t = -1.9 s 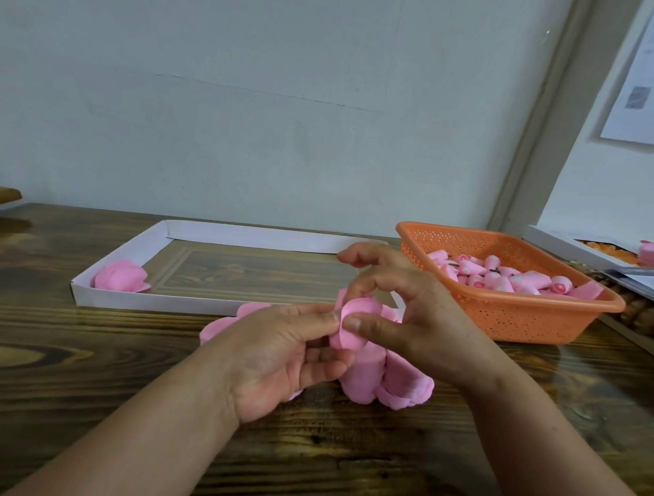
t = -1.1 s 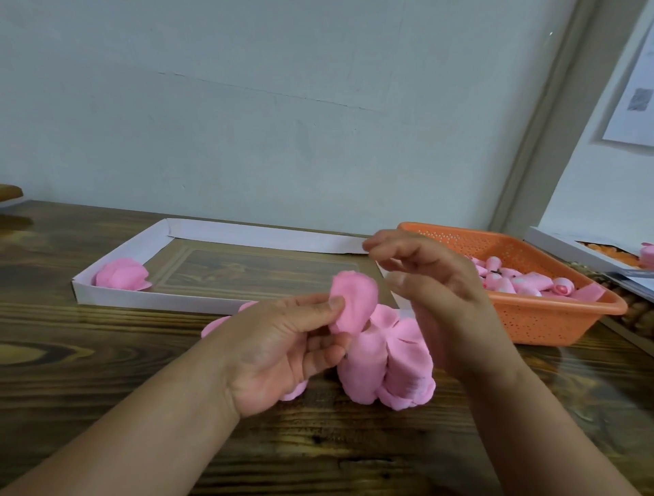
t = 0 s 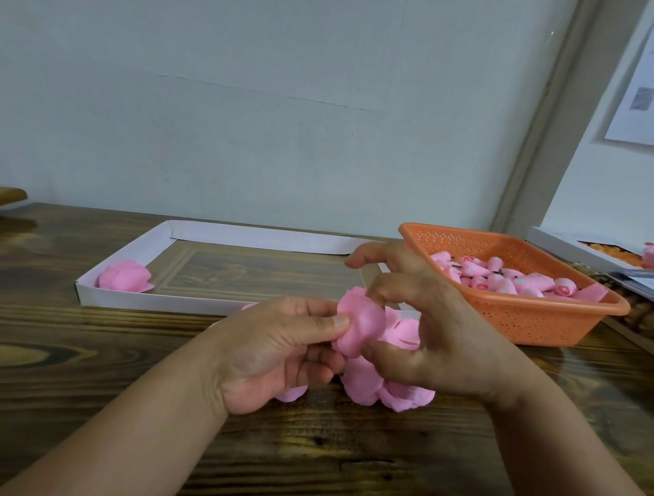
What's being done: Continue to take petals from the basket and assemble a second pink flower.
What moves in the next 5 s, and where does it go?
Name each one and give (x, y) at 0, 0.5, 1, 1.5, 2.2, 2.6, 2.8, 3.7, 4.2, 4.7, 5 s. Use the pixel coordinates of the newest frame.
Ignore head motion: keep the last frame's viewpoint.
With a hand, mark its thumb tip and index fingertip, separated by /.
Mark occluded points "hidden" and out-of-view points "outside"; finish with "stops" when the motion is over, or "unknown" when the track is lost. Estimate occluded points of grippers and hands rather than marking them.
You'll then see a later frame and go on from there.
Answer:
pink assembled rose: (359, 321) (355, 319) (354, 317) (357, 314) (347, 305) (346, 303) (345, 298) (330, 280) (344, 275) (338, 274) (336, 277)
left hand: (353, 328)/(369, 331) (354, 325)/(367, 334) (354, 321)/(360, 334) (349, 321)/(359, 333) (345, 314)/(366, 316) (350, 315)/(360, 305) (350, 309)/(361, 297) (348, 288)/(347, 274) (341, 276)/(354, 273) (339, 285)/(331, 278) (350, 285)/(339, 283)
right hand: (359, 346)/(362, 326) (366, 353)/(378, 326) (368, 353)/(364, 322) (376, 306)/(376, 325) (356, 304)/(364, 315) (361, 303)/(366, 310) (362, 297)/(364, 302) (322, 292)/(331, 280) (334, 286)/(348, 273) (334, 289)/(337, 276) (323, 286)/(328, 272)

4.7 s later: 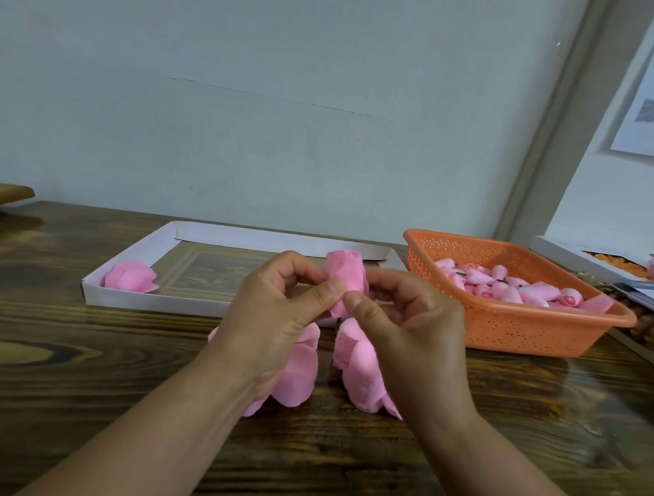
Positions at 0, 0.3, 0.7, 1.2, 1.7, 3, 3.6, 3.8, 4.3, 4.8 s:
pink assembled rose: (346, 280) (344, 283) (314, 293) (309, 286) (306, 281) (321, 280) (244, 240) (176, 206) (162, 236) (151, 262)
left hand: (348, 291)/(340, 284) (359, 291)/(347, 289) (363, 318)/(372, 254) (353, 281)/(372, 274) (367, 272)/(373, 267) (387, 291)/(384, 287) (272, 207)/(268, 251) (197, 199)/(201, 223) (168, 256)/(175, 264) (148, 249)/(155, 256)
right hand: (342, 295)/(346, 281) (331, 291)/(337, 277) (312, 320)/(305, 288) (310, 328)/(315, 292) (311, 326)/(315, 293) (319, 324)/(312, 327) (372, 298)/(367, 265) (397, 276)/(398, 251) (413, 268)/(411, 249) (417, 266)/(417, 248)

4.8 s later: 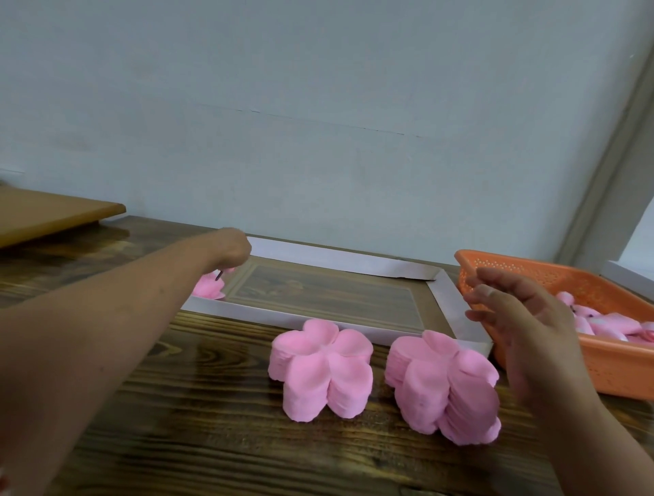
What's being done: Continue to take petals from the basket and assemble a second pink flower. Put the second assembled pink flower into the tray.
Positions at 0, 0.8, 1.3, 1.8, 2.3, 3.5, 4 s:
pink assembled rose: (221, 272) (227, 300) (234, 303) hidden hidden hidden (236, 294)
left hand: (220, 261)/(224, 268) (251, 287)/(236, 293) (252, 288)/(238, 287) (239, 286)/(239, 272) (247, 292)/(237, 289) (268, 283)/(248, 268) (338, 332)/(342, 326)
right hand: (476, 288)/(476, 270) (470, 293)/(467, 274) (475, 291)/(475, 273) (492, 283)/(493, 264) (544, 255)/(548, 246) (579, 330)/(559, 321) (564, 327)/(570, 316)

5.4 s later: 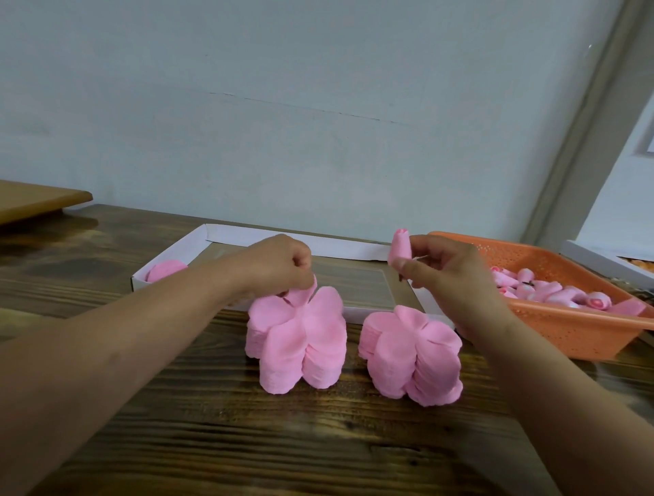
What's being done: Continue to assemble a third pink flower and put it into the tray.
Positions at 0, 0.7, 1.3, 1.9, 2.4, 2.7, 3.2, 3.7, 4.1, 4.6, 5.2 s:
pink rolled bud on a stem: (400, 250) (391, 259) (392, 256) (374, 274) (360, 290) (368, 292) (373, 284) (366, 288) (367, 298) (369, 295) (367, 306)
pink five-petal layer: (299, 318) (350, 280) (341, 275) (350, 290) (351, 306) (351, 320) (356, 308) (346, 307) (351, 315) (360, 323) (364, 334)
left hand: (303, 281)/(297, 279) (340, 253)/(355, 263) (337, 266)/(344, 268) (343, 277)/(354, 281) (350, 273)/(363, 293) (362, 289)/(366, 308) (365, 295)/(363, 295) (327, 284)/(335, 285) (344, 282)/(358, 292) (355, 295)/(374, 313) (362, 296)/(378, 319)
right hand: (394, 257)/(392, 256) (381, 271)/(384, 252) (380, 269)/(387, 254) (367, 286)/(367, 270) (356, 303)/(365, 283) (360, 308)/(363, 282) (360, 294)/(364, 276) (352, 292)/(363, 282) (353, 302)/(357, 294) (365, 300)/(365, 273) (362, 305)/(371, 297)

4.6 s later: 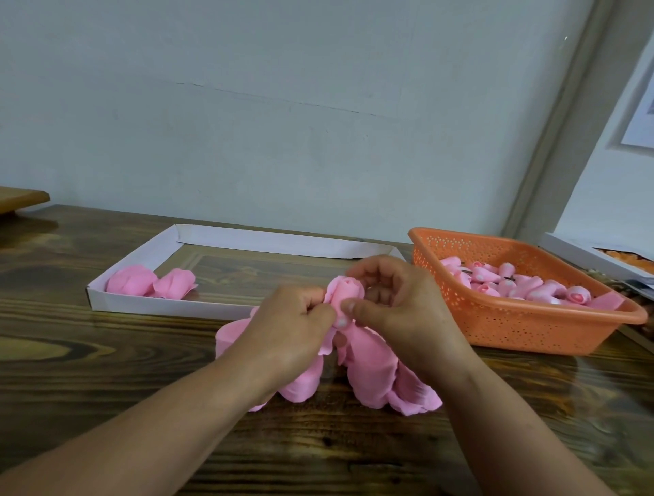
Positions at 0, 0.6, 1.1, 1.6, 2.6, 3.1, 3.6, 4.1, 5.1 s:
pink rolled bud on a stem: (346, 300) (345, 312) (344, 322) (368, 292) (356, 293) (344, 302) (341, 302) (333, 303) (346, 312)
pink five-petal layer: (339, 327) (344, 338) (343, 349) (353, 318) (353, 324) (340, 329) (338, 328) (334, 332) (348, 344)
left hand: (332, 300)/(353, 319) (339, 301)/(356, 325) (353, 306)/(362, 334) (340, 323)/(353, 310) (357, 288)/(358, 293) (324, 268)/(331, 291) (344, 282)/(352, 289) (335, 269)/(352, 283) (354, 298)/(362, 297)
right hand: (342, 305)/(341, 276) (339, 311)/(348, 303) (340, 296)/(347, 311) (384, 275)/(381, 288) (366, 276)/(365, 291) (356, 278)/(355, 298) (351, 282)/(352, 304) (340, 283)/(343, 304) (348, 289)/(350, 298)

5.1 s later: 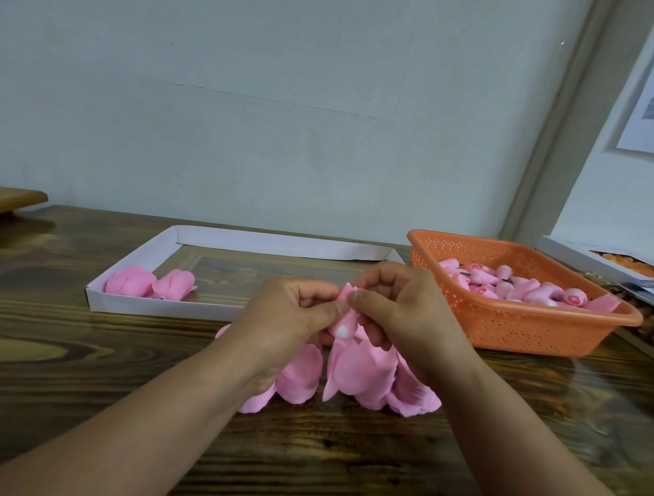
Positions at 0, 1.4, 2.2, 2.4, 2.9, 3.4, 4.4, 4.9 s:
pink rolled bud on a stem: (345, 314) (344, 314) (348, 307) (351, 309) (359, 305) (354, 307) (366, 306) (355, 309)
pink five-petal layer: (347, 346) (347, 339) (349, 332) (351, 336) (359, 328) (358, 329) (358, 333) (342, 341)
left hand: (354, 300)/(362, 299) (341, 317)/(355, 315) (350, 314)/(361, 314) (353, 325)/(364, 319) (328, 317)/(358, 314) (343, 319)/(354, 306) (335, 347)/(372, 304) (318, 335)/(356, 330)
right hand: (348, 291)/(349, 300) (358, 307)/(353, 313) (351, 324)/(342, 302) (344, 315)/(347, 310) (354, 303)/(365, 307) (368, 295)/(372, 306) (374, 294)/(384, 300) (355, 306)/(358, 315)

